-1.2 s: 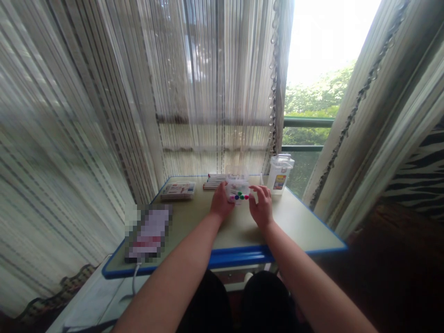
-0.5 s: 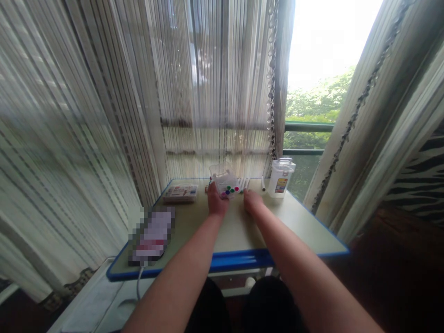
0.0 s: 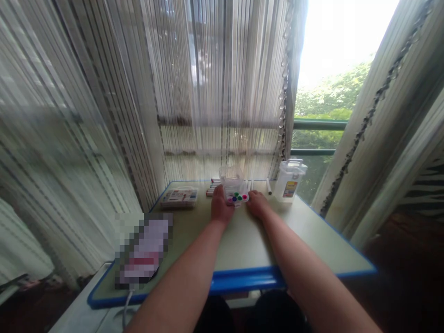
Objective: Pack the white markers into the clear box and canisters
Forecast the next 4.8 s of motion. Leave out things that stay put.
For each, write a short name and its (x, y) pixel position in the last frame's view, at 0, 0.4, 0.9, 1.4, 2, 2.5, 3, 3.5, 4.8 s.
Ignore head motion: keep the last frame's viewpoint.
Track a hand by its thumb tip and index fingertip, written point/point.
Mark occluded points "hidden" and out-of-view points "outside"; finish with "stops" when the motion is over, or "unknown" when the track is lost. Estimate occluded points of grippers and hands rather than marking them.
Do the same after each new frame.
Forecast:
white marker with teal cap: hidden hidden (252, 187) (260, 175) (253, 188) (247, 187) (234, 193) (233, 194) hidden
right hand: (247, 199)/(246, 195) (245, 204)/(246, 199) (255, 186)/(251, 187) (266, 178)/(267, 173) (264, 183)/(267, 182) (254, 185)/(256, 182) (231, 196)/(231, 192) (235, 196)/(233, 193) (256, 197)/(254, 192)

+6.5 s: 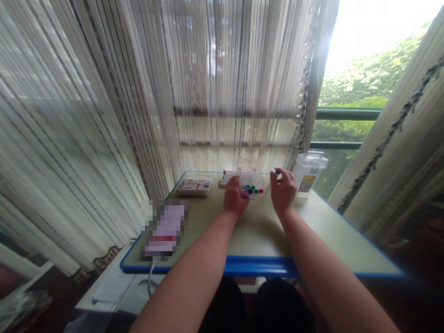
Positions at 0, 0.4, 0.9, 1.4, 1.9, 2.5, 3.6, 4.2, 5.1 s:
clear plastic marker box: (252, 183) (250, 181) stops
white marker with purple cap: (273, 178) (274, 177) (277, 174) (283, 172) (263, 173) (257, 176) (257, 177) (252, 182) hidden
right hand: (273, 173)/(274, 171) (276, 171)/(279, 170) (286, 167)/(295, 159) (301, 169)/(308, 160) (263, 176)/(267, 166) (255, 178)/(260, 176) (261, 178)/(261, 167) (255, 182)/(251, 182) (260, 176)/(255, 178)

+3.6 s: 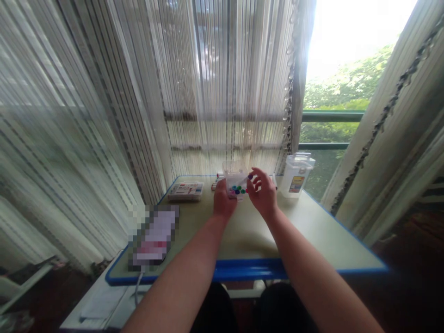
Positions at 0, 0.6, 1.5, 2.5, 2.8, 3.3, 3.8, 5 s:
left hand: (231, 192)/(233, 183) (229, 192)/(231, 182) (231, 193)/(233, 183) (236, 193)/(232, 172) (241, 195)/(234, 175) (247, 196)/(237, 177) (246, 197)/(236, 178) (242, 196)/(233, 179)
right hand: (251, 181)/(250, 170) (245, 185)/(241, 185) (250, 179)/(246, 181) (254, 176)/(250, 189) (254, 176)/(251, 188) (257, 175)/(251, 184) (265, 173)/(252, 180) (249, 195)/(249, 193)

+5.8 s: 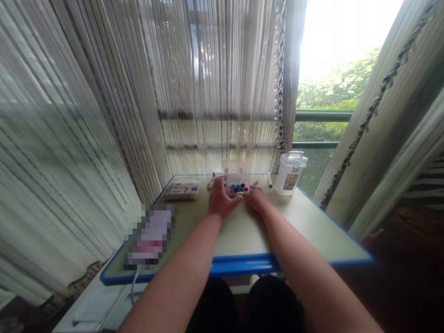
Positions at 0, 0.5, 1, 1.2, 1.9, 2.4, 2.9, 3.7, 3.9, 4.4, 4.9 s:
white marker with yellow cap: (254, 185) (251, 186) (252, 178) (260, 174) (247, 179) (239, 181) (238, 182) stops
right hand: (250, 197)/(241, 192) (248, 195)/(242, 191) (254, 179)/(253, 177) (267, 170)/(268, 171) (256, 172)/(255, 172) (240, 181)/(238, 179) (241, 183)/(236, 181) (236, 185)/(234, 184) stops

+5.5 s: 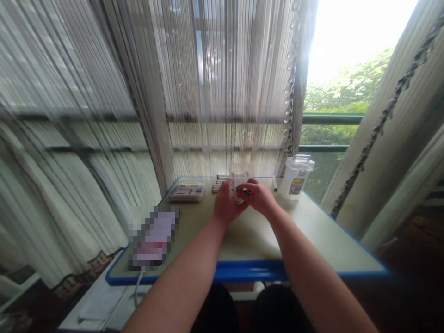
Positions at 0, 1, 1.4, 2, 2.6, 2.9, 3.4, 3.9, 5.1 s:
white marker with black cap: (275, 184) (275, 184) (275, 184) (275, 184) (275, 184) (275, 184) (276, 185) (268, 181) (257, 169)
right hand: (239, 193)/(236, 189) (240, 193)/(237, 188) (243, 190)/(237, 187) (268, 186)/(264, 182) (261, 192)/(267, 185) (260, 192)/(268, 186) (265, 195)/(268, 193) (269, 189)/(268, 186) (252, 178)/(253, 173)

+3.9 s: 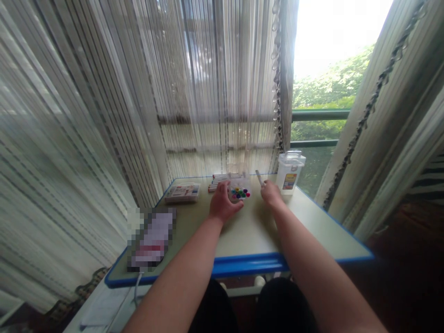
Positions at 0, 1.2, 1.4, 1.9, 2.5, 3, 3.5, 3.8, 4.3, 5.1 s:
white marker with black cap: (261, 179) (247, 169) (256, 170) (245, 177) (243, 189) (243, 188) (244, 188) (242, 187) hidden hidden
left hand: (239, 201)/(231, 183) (240, 200)/(233, 182) (240, 200)/(232, 182) (241, 200)/(234, 182) (240, 198)/(231, 182) (240, 197)/(230, 180) (242, 196)/(231, 181) (243, 196)/(231, 180) (241, 198)/(232, 180) (245, 195)/(227, 173)
right hand: (263, 187)/(262, 184) (245, 177)/(246, 173) (250, 173)/(250, 172) (239, 181)/(240, 178) (236, 186)/(240, 187) (236, 185)/(240, 186) (238, 186)/(238, 184) (240, 187)/(239, 186) (255, 174)/(251, 173) (246, 180)/(246, 166)

